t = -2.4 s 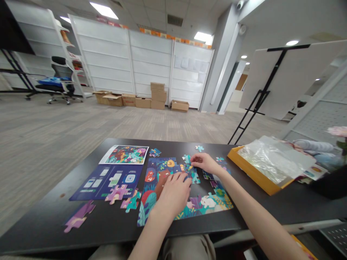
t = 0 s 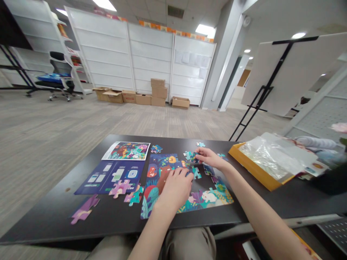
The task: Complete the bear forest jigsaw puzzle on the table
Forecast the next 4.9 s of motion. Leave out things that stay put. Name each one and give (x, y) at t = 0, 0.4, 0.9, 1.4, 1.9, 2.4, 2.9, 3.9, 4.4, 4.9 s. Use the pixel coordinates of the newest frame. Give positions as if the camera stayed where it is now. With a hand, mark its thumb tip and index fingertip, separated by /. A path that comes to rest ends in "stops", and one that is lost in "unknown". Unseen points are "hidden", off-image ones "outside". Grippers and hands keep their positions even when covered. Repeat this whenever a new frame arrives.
purple flower puzzle piece: (223, 166) (223, 166) (223, 166) (222, 166) (221, 159) (228, 177) stops
dark teal leafy puzzle piece: (194, 160) (221, 149) (219, 153) (218, 152) (218, 152) (218, 152) (218, 152) (218, 152) (218, 152) hidden
dark blue and teal puzzle piece: hidden (229, 168) (229, 168) (229, 168) (229, 168) (229, 168) (229, 168) (227, 169) (226, 167) (213, 160)
left hand: (190, 182)/(192, 181) (191, 182)/(194, 179) (192, 179)/(192, 178) (191, 180)/(192, 178) (191, 180)/(193, 179) (192, 180)/(193, 180) (191, 182)/(192, 181) (170, 182)/(174, 181) (179, 180)/(182, 180) (188, 181)/(191, 176)
right hand: (194, 157)/(195, 156) (222, 147)/(219, 146) (221, 150)/(219, 145) (225, 169)/(224, 162) (223, 158)/(223, 160) (222, 156)/(227, 157) (223, 160)/(226, 157) (223, 168)/(227, 165) (223, 170)/(223, 163) (211, 156)/(211, 154)

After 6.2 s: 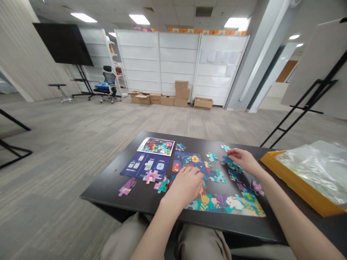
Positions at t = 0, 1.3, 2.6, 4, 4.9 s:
teal and pink puzzle piece: (162, 185) (162, 183) (159, 185) (200, 177) (207, 177)
blue edge puzzle piece: hidden hidden hidden (255, 164) (246, 157)
left hand: (202, 182)/(202, 180) (166, 186)/(160, 182) (156, 191)/(156, 177) (193, 180)/(200, 172) (203, 183)/(208, 174)
right hand: (227, 157)/(227, 155) (232, 161)/(233, 164) (240, 152)/(238, 152) (258, 156)/(255, 157) (251, 156)/(247, 156)

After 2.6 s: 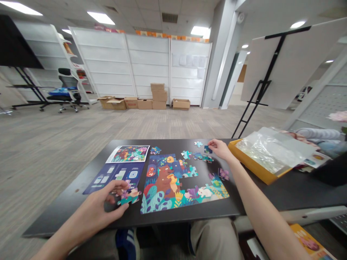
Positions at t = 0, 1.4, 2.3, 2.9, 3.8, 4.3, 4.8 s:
teal and pink puzzle piece: (130, 195) (171, 177) (179, 175) (178, 176) (177, 178) stops
blue edge puzzle piece: hidden (223, 154) (216, 149) (216, 151) (215, 149) (209, 146) (203, 147)
left hand: (126, 202)/(127, 187) (166, 181)/(172, 172) (176, 181)/(180, 172) (173, 183)/(180, 169) (175, 184)/(178, 170) stops
right hand: (210, 146)/(209, 146) (225, 147)/(223, 148) (219, 148)/(217, 148) (220, 153)/(215, 147) (218, 152)/(216, 148) (213, 148)/(212, 146) (204, 148)/(205, 149)

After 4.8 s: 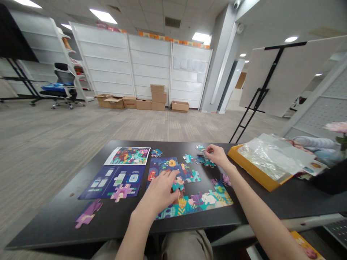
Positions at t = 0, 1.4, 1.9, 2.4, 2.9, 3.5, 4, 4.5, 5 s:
blue patterned puzzle piece: (157, 153) (157, 153) (160, 151) (161, 150) (180, 147) (194, 156) (197, 171) (196, 175) (196, 174)
blue edge puzzle piece: (205, 151) (217, 149) (220, 154) (218, 153) (203, 153) (199, 157) (203, 173) (202, 176) (202, 176)
left hand: (176, 190)/(180, 175) (173, 187)/(179, 172) (161, 154)/(162, 151) (164, 154)/(162, 149) (181, 145)/(176, 143) (195, 160)/(192, 156) (195, 179)/(197, 168) (196, 179)/(198, 175) (198, 181)/(197, 176)
right hand: (206, 152)/(207, 153) (216, 149)/(216, 151) (225, 150)/(223, 149) (217, 155)/(218, 151) (203, 156)/(204, 153) (199, 160)/(197, 159) (200, 172)/(202, 171) (198, 174)/(204, 173) (213, 151)/(212, 153)

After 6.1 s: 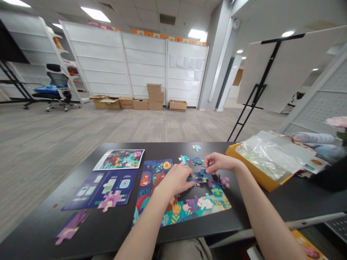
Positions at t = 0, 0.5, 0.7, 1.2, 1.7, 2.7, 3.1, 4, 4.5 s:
dark blue and teal puzzle piece: (196, 160) (196, 160) (196, 160) (196, 160) (199, 164) (204, 173) (203, 167) (206, 160) (200, 155)
blue patterned puzzle piece: (191, 178) (191, 178) (191, 178) (192, 178) (191, 178) (192, 178) (189, 173) (188, 159) (188, 158)
blue edge puzzle piece: (198, 179) (198, 179) (198, 179) (198, 179) (198, 179) (198, 179) (195, 174) (195, 160) (194, 159)
left hand: (194, 184)/(191, 179) (194, 184)/(191, 179) (194, 184)/(191, 180) (195, 185)/(191, 179) (195, 184)/(191, 179) (195, 185)/(191, 180) (191, 177)/(191, 170) (192, 159)/(190, 158) (191, 162)/(189, 158)
right hand: (206, 172)/(207, 168) (205, 176)/(206, 170) (206, 176)/(205, 171) (207, 176)/(206, 172) (188, 165)/(183, 164) (206, 180)/(202, 173) (202, 169)/(201, 165) (205, 157)/(202, 157) (198, 154)/(198, 153)

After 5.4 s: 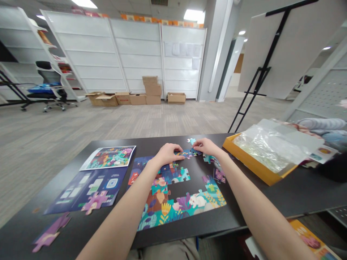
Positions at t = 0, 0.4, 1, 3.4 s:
left hand: (184, 158)/(183, 154) (184, 158)/(183, 154) (184, 157)/(184, 152) (101, 189)/(101, 175)
right hand: (195, 149)/(193, 149) (193, 150)/(192, 149) (193, 155)/(192, 151) (213, 140)/(213, 143)

